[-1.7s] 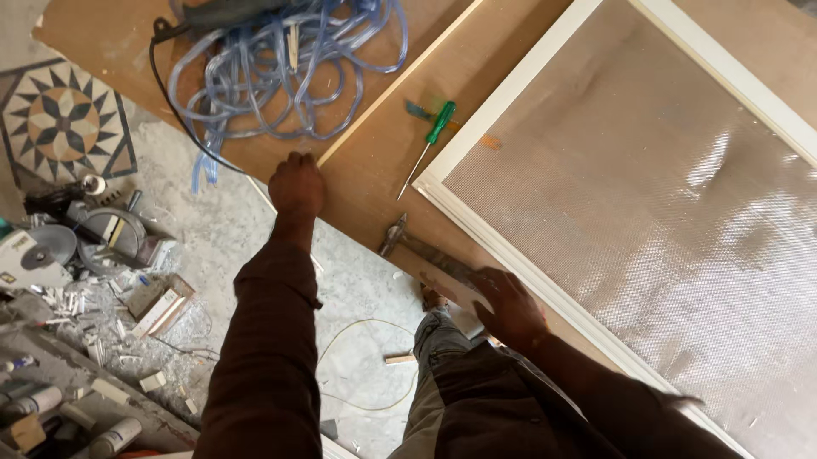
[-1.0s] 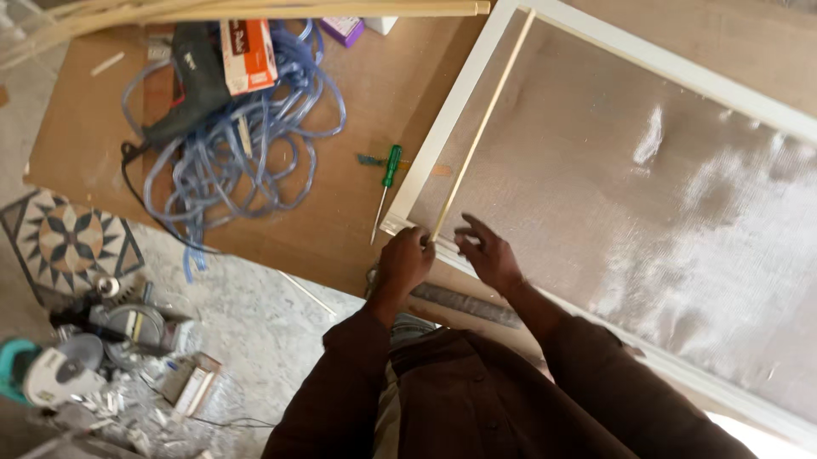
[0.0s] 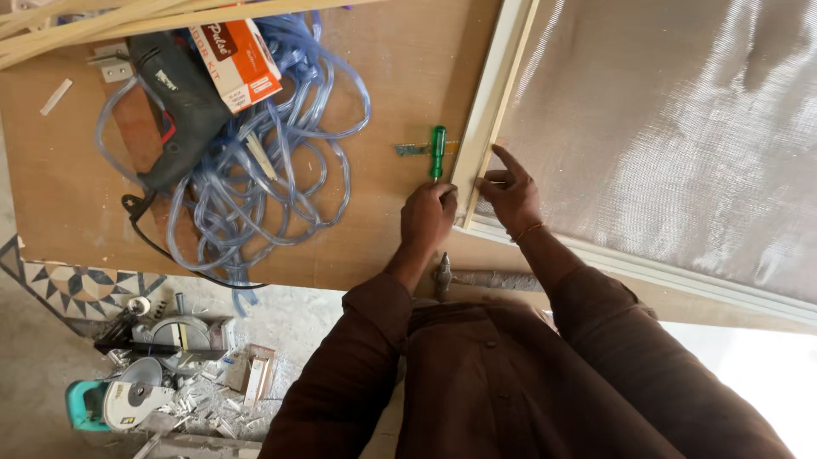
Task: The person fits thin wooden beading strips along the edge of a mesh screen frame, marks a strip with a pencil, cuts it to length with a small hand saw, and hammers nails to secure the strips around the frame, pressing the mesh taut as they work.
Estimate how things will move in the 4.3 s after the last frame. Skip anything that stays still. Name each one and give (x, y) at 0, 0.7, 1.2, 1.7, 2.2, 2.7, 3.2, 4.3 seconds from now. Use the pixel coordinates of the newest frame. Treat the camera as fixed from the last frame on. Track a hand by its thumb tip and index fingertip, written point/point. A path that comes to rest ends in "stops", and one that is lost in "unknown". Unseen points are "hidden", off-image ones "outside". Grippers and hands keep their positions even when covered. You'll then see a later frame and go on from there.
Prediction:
thin wooden beading strip: (503, 108) (503, 96) (501, 99) (499, 100) (502, 97) (505, 99) (503, 108) (491, 142)
orange and blue hacksaw blade: (426, 149) (426, 149) (425, 141) (412, 144) (423, 139) (494, 234) (543, 235) (471, 212)
green-handled screwdriver: (437, 172) (437, 172) (437, 172) (442, 182) (438, 190) stops
left hand: (453, 194)/(451, 188) (462, 207)/(447, 189) (405, 154)/(399, 136) (379, 149)/(376, 146) (365, 161)/(361, 160) (442, 222)/(438, 212) (467, 159)/(474, 156) (490, 125)/(491, 129)
right hand: (478, 183)/(495, 148) (477, 175)/(480, 158) (476, 174)/(479, 159) (475, 173)/(479, 157) (475, 167)/(482, 152) (558, 257)/(555, 211) (521, 260)/(523, 263) (456, 223)/(467, 227)

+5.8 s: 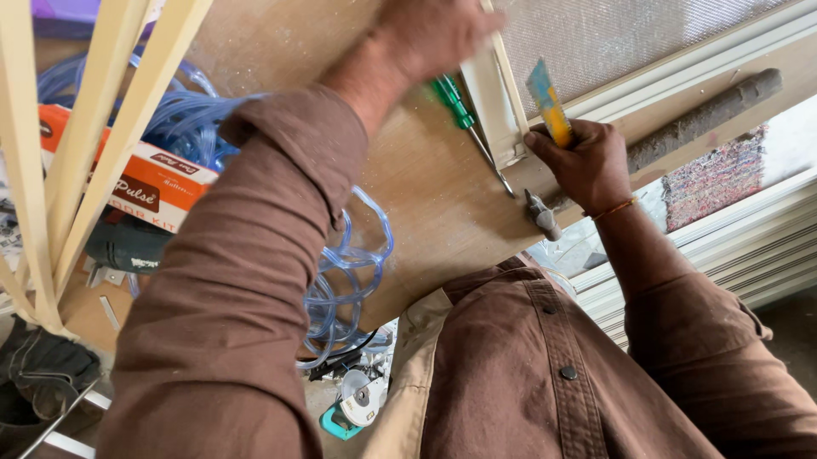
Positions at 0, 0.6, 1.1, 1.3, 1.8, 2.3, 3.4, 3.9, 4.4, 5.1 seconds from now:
thin wooden beading strip: (503, 64) (503, 83) (501, 79) (501, 79) (456, 21) (568, 94) (721, 352) (676, 323) (611, 327) (582, 339)
orange and blue hacksaw blade: (553, 112) (559, 103) (556, 103) (556, 103) (585, 91) (803, 227) outside outside (743, 308) (724, 305)
right hand: (531, 139)/(540, 136) (531, 135)/(536, 132) (529, 134)/(534, 135) (528, 134)/(534, 135) (555, 132)/(561, 150) (754, 255)/(758, 225) (792, 404)/outside (786, 372)/outside (735, 346)/(748, 312) (723, 341)/(735, 306)

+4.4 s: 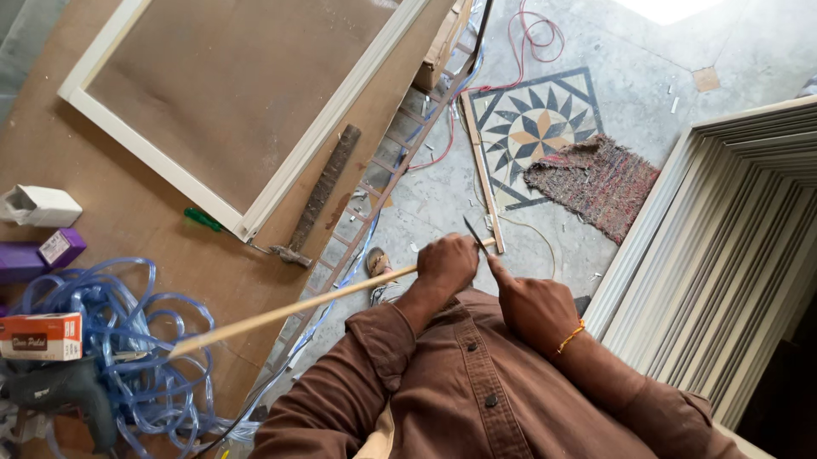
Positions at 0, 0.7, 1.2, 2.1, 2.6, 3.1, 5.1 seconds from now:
thin wooden beading strip: (325, 298) (320, 320) (312, 325) (322, 326) (292, 346) (271, 363) (411, 297)
orange and blue hacksaw blade: (483, 247) (468, 253) (464, 251) (454, 232) (448, 279) hidden hidden
second thin wooden beading strip: hidden outside outside outside outside outside (369, 387)
left hand: (481, 248)/(474, 255) (466, 252)/(462, 259) (459, 250)/(457, 257) (451, 235)/(448, 243) (421, 228)/(417, 233) (312, 256)/(313, 249) (396, 347)/(399, 343)
right hand: (507, 279)/(494, 249) (495, 280)/(479, 249) (490, 273)/(472, 245) (478, 261)/(462, 235) (473, 284)/(448, 264) (386, 203)/(382, 201) unknown

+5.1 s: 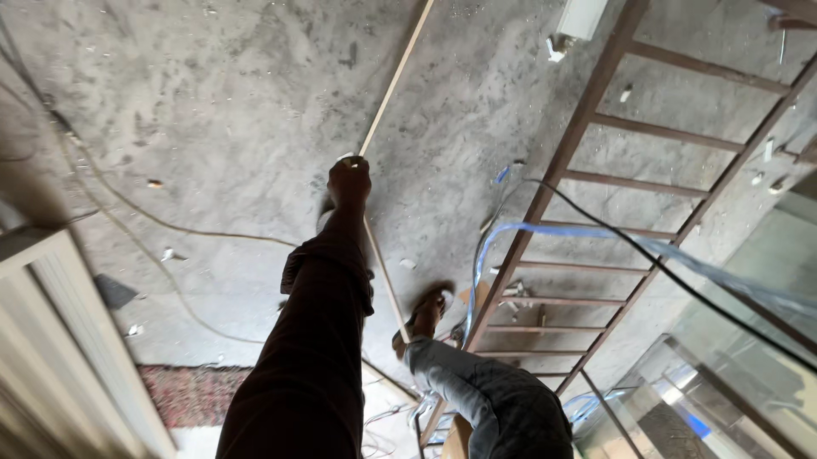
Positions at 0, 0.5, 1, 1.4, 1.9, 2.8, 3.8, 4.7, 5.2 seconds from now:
thin wooden beading strip: (386, 278) (382, 303) (418, 323) hidden hidden hidden hidden hidden hidden
second thin wooden beading strip: (398, 74) (403, 68) (498, 15) hidden hidden hidden hidden hidden hidden
left hand: (367, 143)/(363, 145) (379, 135)/(364, 133) (368, 223)/(357, 195) unknown

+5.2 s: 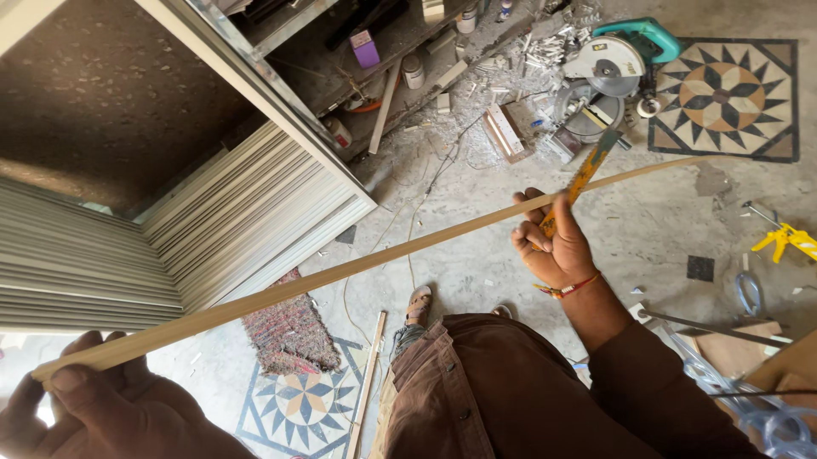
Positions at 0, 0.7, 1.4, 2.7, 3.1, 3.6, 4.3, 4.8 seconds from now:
thin wooden beading strip: (325, 277) (320, 284) (317, 288) (352, 340) (328, 331) (313, 315) (311, 336) (308, 361)
orange and blue hacksaw blade: (582, 179) (571, 196) (556, 194) (520, 234) (493, 246) (478, 270) (469, 267) (463, 274)
second thin wooden beading strip: (498, 215) (497, 228) (475, 236) (513, 254) (485, 269) (460, 264) (480, 279) (469, 290)
left hand: (93, 392)/(44, 379) (65, 378)/(31, 372) (72, 373)/(47, 381) (477, 291)/(466, 276) (452, 288)/(451, 280) (444, 276)/(441, 272) (464, 290)/(463, 286) (465, 298)/(462, 294)
right hand: (564, 197)/(530, 197) (531, 215)/(521, 220) (520, 216)/(520, 225) (486, 267)/(483, 273) (486, 277)/(477, 286) (498, 303)/(486, 271) (495, 298)/(481, 271) (490, 297)/(471, 274)

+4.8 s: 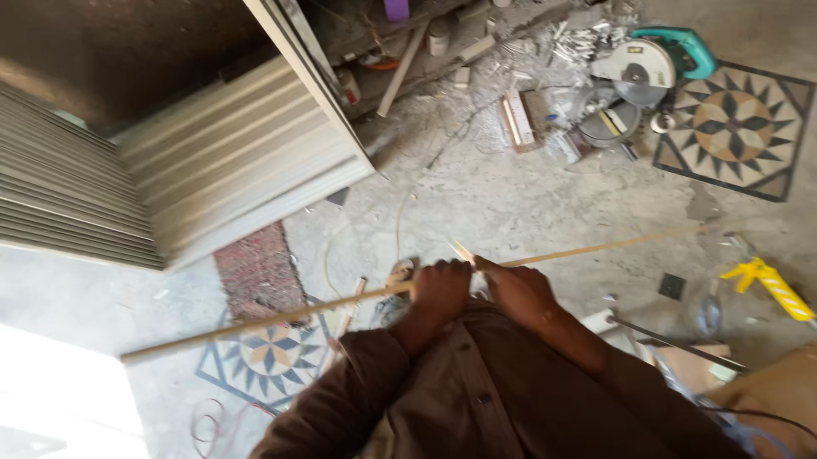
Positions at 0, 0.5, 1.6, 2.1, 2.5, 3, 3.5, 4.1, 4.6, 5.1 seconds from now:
thin wooden beading strip: (294, 315) (309, 312) (378, 306) (357, 297) (343, 291) (418, 282) (542, 236) (513, 225) (465, 398) outside
orange and blue hacksaw blade: (467, 255) (471, 257) hidden (565, 228) (490, 184) hidden hidden hidden hidden (316, 340)
second thin wooden beading strip: (466, 272) (459, 276) (379, 315) (361, 305) (349, 298) (424, 280) hidden hidden (463, 386) outside
long wooden beading offcut: hidden hidden (616, 242) (533, 287) stops
short wooden beading strip: hidden hidden hidden hidden hidden hidden (380, 34) (376, 123) (374, 208) (324, 378)
left hand: (461, 279)/(459, 274) (467, 281)/(464, 277) (499, 243)/(494, 249) (377, 241)/(384, 255) (312, 244)/(324, 245) (381, 298)/(391, 291) (518, 231)/(534, 229) (505, 222)/(504, 229) (384, 264)/(395, 276) outside/(443, 457)
right hand: (490, 282)/(475, 256) (495, 283)/(478, 260) (507, 295)/(495, 266) (563, 254)/(557, 250) (480, 200)/(498, 211) (382, 74)/(380, 74) (337, 23)/(341, 28) (347, 59)/(351, 62) (373, 196)/(376, 195) (333, 325)/(334, 323)

